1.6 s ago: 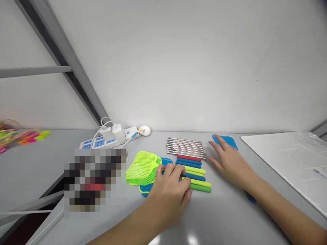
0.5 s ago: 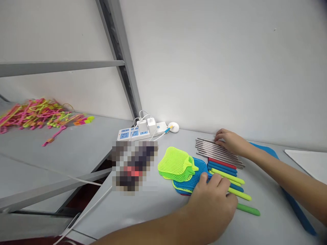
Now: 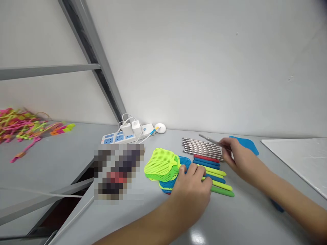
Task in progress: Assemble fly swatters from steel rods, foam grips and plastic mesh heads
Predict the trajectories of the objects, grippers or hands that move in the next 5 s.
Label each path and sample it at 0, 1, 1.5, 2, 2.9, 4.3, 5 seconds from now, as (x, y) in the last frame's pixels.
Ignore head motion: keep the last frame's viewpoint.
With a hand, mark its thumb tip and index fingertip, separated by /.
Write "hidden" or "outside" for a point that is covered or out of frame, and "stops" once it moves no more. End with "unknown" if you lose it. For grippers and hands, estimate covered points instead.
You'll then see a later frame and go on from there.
yellow foam grip: (214, 178) (216, 195) (221, 187) (212, 180) (194, 176) (169, 159) (179, 156)
telescopic steel rod: (212, 141) hidden hidden (260, 175) (219, 177) (190, 154) (211, 149)
yellow mesh swatter head: (160, 163) (160, 163) (160, 163) (160, 163) (160, 163) (170, 170) (183, 171)
left hand: (206, 187)/(205, 187) (222, 198)/(224, 189) (229, 195)/(222, 188) (220, 185)/(216, 178) (210, 172)/(208, 165) (175, 166)/(175, 168) (186, 158)/(187, 159)
right hand: (222, 149)/(219, 146) (232, 202)/(218, 191) unknown

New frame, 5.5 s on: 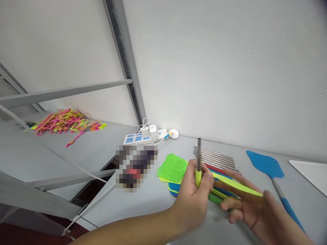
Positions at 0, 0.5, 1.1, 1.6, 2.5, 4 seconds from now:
yellow foam grip: (198, 178) hidden hidden (212, 193) (208, 212) hidden
telescopic steel rod: (199, 154) (231, 173) (232, 179) (235, 183) (238, 196) (230, 195)
yellow mesh swatter head: (236, 184) (256, 175) (280, 164) (284, 164) (272, 174) (259, 174)
left hand: (209, 170)/(207, 173) (221, 183)/(225, 198) (227, 187)/(226, 203) (228, 189)/(228, 206) (230, 197)/(237, 219) (235, 198)/(232, 214)

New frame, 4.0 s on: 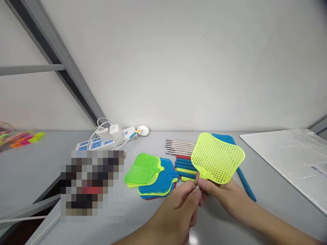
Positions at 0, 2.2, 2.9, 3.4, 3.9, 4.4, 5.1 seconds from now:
yellow foam grip: hidden (100, 161) (110, 159) (163, 158) (161, 157) (161, 158) (164, 158)
telescopic steel rod: (197, 185) (199, 147) (211, 141) (238, 143) (248, 139) (254, 140) (246, 141)
yellow mesh swatter head: (218, 159) outside outside outside hidden hidden hidden
left hand: (201, 187)/(200, 203) (156, 155)/(147, 161) (158, 152)/(149, 158) (167, 161)/(161, 160) (160, 156)/(150, 163) (165, 159)/(162, 161) (166, 161)/(164, 161)
right hand: (199, 180)/(201, 193) (228, 140)/(219, 143) (253, 127)/(244, 133) (236, 137)/(229, 141) (251, 132)/(246, 137) (262, 132)/(254, 138) (253, 135)/(248, 140)

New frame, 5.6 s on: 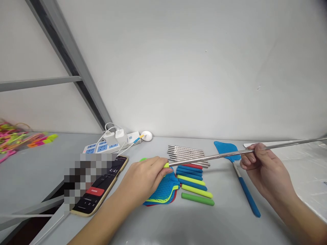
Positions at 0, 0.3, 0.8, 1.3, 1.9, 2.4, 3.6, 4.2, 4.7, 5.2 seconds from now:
yellow foam grip: (166, 165) (174, 174) (180, 182) (162, 167) (152, 169) (162, 172) hidden (298, 155) (265, 168) (249, 182)
telescopic steel rod: (246, 151) (247, 156) (252, 170) (241, 157) (246, 162) (241, 163) (225, 182) (268, 164) (247, 173) (244, 173)
yellow mesh swatter head: hidden hidden hidden hidden hidden outside (258, 176) (257, 129) (239, 150) (237, 152)
left hand: (168, 168)/(166, 168) (176, 175)/(169, 178) (191, 188)/(184, 188) (169, 174)/(164, 174) (149, 146)/(156, 154) (170, 168)/(167, 178) (206, 160)/(213, 178) (252, 199)/(252, 186) unknown
right hand: (257, 144)/(251, 150) (239, 152)/(234, 158) (211, 180)/(205, 180) (266, 143)/(254, 148) (263, 150)/(247, 147) (272, 144)/(235, 141) (236, 164)/(210, 159) (262, 169)/(257, 177) (256, 179)/(252, 177) (241, 186)/(251, 184)

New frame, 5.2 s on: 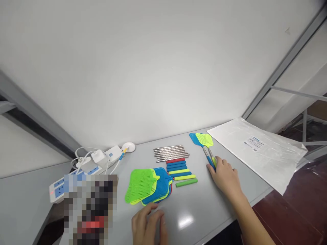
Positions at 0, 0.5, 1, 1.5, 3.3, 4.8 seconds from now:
yellow foam grip: (215, 162) (217, 167) (219, 172) stops
green foam grip: (186, 182) (186, 182) (195, 190) (183, 215) hidden hidden
telescopic steel rod: (168, 147) (168, 147) (163, 145) (226, 175) (195, 192) (184, 191)
right hand: (211, 163)/(215, 159) (172, 145)/(172, 145) (167, 144)/(168, 145) (226, 175)/(227, 171) (183, 193)/(188, 209) (174, 194)/(180, 207)

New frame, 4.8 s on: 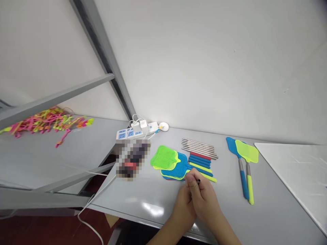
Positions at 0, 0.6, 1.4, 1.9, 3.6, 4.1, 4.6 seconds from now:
green foam grip: hidden (142, 193) (143, 188) (145, 184) (180, 151) stops
telescopic steel rod: (198, 182) (141, 180) (148, 174) (149, 169) (194, 148) stops
green mesh swatter head: (165, 158) (165, 158) (160, 157) (158, 159) hidden hidden (226, 150)
left hand: (200, 184)/(205, 191) (147, 187)/(153, 187) (149, 181)/(147, 195) (151, 177)/(150, 190) (179, 150)/(177, 155) (177, 151)/(176, 154) (184, 151)/(175, 155)
right hand: (188, 177)/(189, 190) (163, 174)/(164, 159) (161, 159)/(161, 143) (154, 166)/(159, 146) unknown

